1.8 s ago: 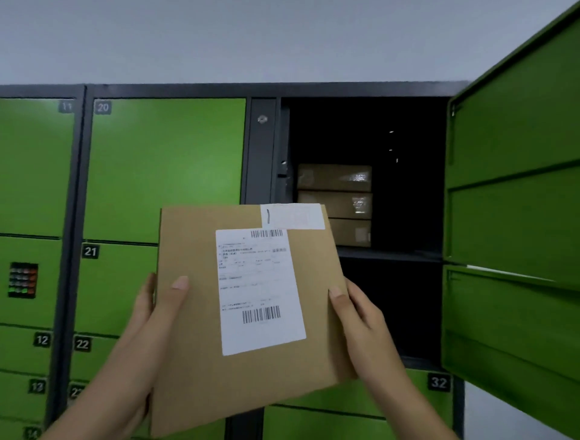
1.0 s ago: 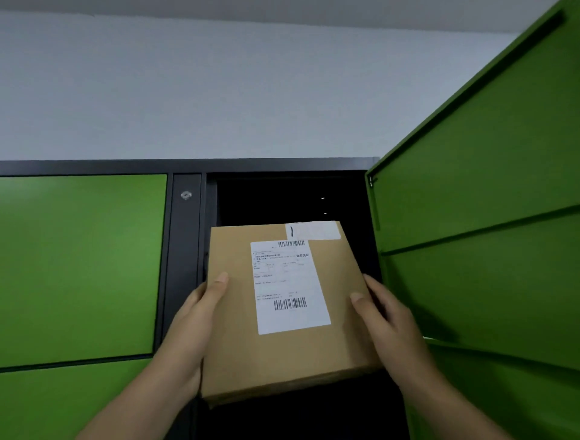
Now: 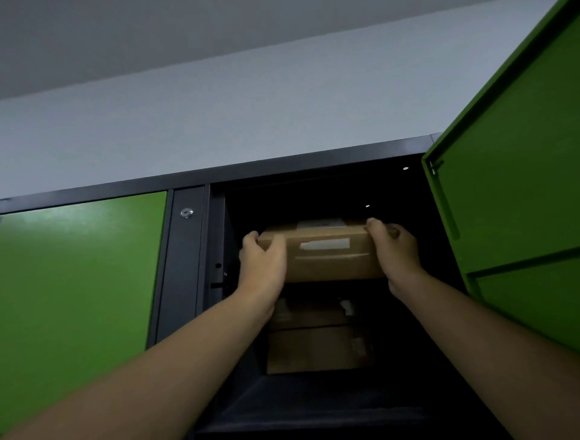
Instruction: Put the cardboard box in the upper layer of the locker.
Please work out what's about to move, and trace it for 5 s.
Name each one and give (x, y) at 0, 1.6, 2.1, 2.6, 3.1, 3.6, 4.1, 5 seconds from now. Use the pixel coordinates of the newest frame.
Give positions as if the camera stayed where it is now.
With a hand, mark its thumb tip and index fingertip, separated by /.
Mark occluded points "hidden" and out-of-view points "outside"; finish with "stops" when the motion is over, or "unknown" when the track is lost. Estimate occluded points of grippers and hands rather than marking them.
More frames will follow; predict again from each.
flat cardboard box with white shipping label: (322, 253) (309, 233) (307, 236) (306, 238) (303, 239) (303, 239) (303, 239) hidden
left hand: (278, 234)/(258, 226) (300, 242)/(289, 239) (317, 252)/(298, 230) (319, 259)/(295, 242) (316, 265)/(299, 240) (300, 261)/(290, 254) (236, 251)/(236, 259) unknown
right hand: (372, 218)/(371, 224) (323, 250)/(325, 228) (321, 250)/(324, 229) (322, 247)/(327, 247) (330, 259)/(331, 238) (338, 241)/(344, 260) (328, 261)/(306, 287) outside

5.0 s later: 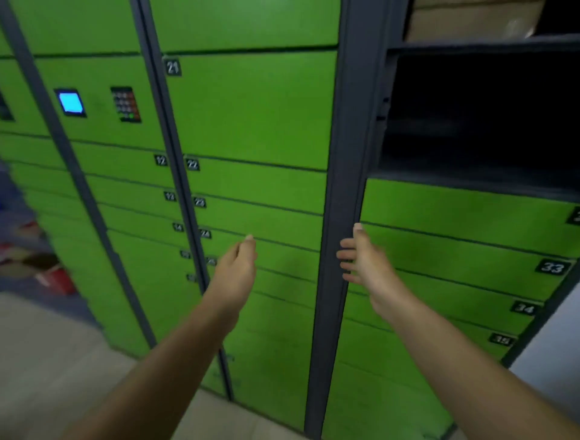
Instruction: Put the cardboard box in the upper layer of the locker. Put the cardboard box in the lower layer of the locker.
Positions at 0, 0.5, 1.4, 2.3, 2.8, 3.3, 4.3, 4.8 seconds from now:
cardboard box with red print and yellow fragile sticker: hidden outside outside outside outside outside (82, 338) (111, 310)
left hand: (249, 233)/(251, 241) outside outside outside outside outside (36, 296)/(9, 291) (16, 299)/outside
right hand: (356, 226)/(337, 244) (216, 373)/(208, 399) outside outside outside (44, 383)/(66, 413) (157, 320)/(123, 342) (195, 267)/(156, 299)

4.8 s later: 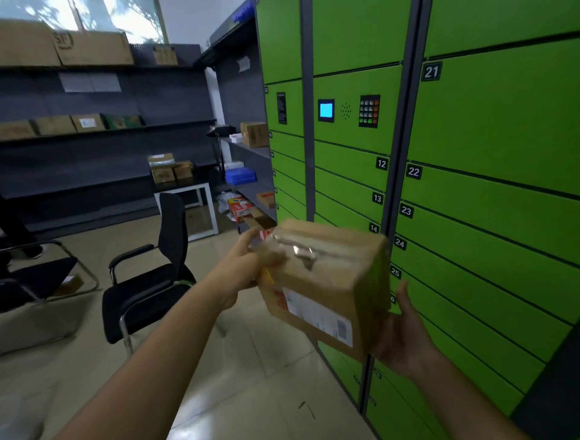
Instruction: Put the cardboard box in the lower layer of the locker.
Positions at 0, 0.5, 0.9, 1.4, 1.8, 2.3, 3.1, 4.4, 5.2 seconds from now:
cardboard box with red print and yellow fragile sticker: (322, 284) (331, 277) (336, 288) (352, 256) (369, 244) (385, 220) outside outside outside
left hand: (283, 253)/(266, 232) (291, 262)/(293, 265) (257, 215)/(305, 246) (317, 236)/(313, 224) (314, 213)/(310, 201) (307, 194)/(332, 208) outside outside outside
right hand: (400, 278)/(354, 290) (406, 244)/(366, 260) (398, 238)/(373, 253) (403, 229)/(407, 210) (457, 213)/(417, 216) (512, 185)/(469, 171) outside unknown

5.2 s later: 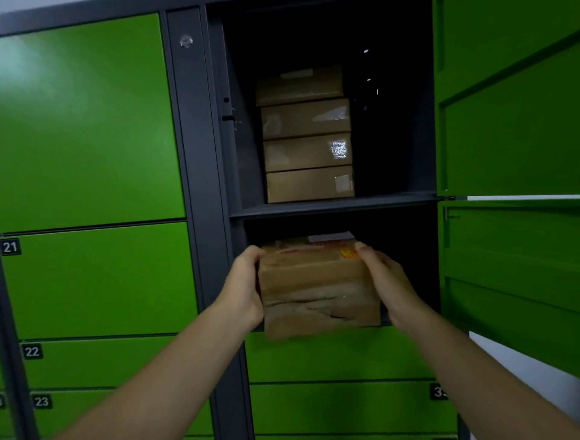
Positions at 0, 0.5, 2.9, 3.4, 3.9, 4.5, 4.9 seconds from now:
cardboard box with red print and yellow fragile sticker: (319, 287) (314, 277) (316, 249) (313, 250) (310, 247) (308, 240) (308, 240)
left hand: (272, 251)/(285, 259) (302, 262)/(288, 242) (303, 238)/(294, 234) unknown
right hand: (360, 243)/(351, 253) (332, 244)/(339, 239) (337, 234)/(338, 240) (338, 245)/(338, 245) (339, 251)/(340, 250) (359, 240)/(352, 251) (325, 300)/(317, 311)

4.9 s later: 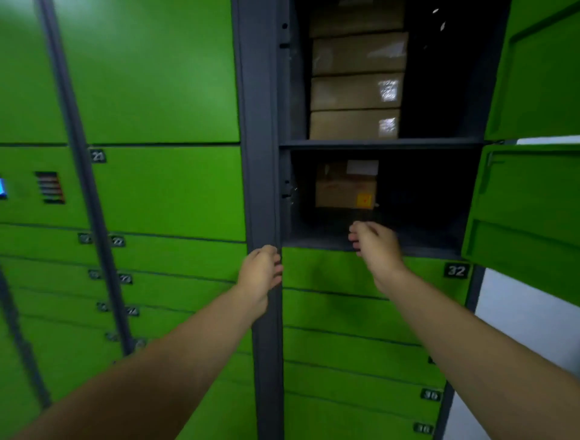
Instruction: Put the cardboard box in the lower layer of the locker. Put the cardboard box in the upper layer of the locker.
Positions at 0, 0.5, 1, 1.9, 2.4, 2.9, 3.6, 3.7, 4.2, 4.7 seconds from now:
flat creased cardboard box with white shipping label: hidden hidden outside outside outside outside outside outside outside (34, 315)
left hand: (274, 251)/(281, 252) outside outside unknown
right hand: (356, 226)/(348, 234) (198, 391)/(195, 407) outside outside outside outside outside outside (36, 344)/(11, 365) (103, 263)/(93, 277)

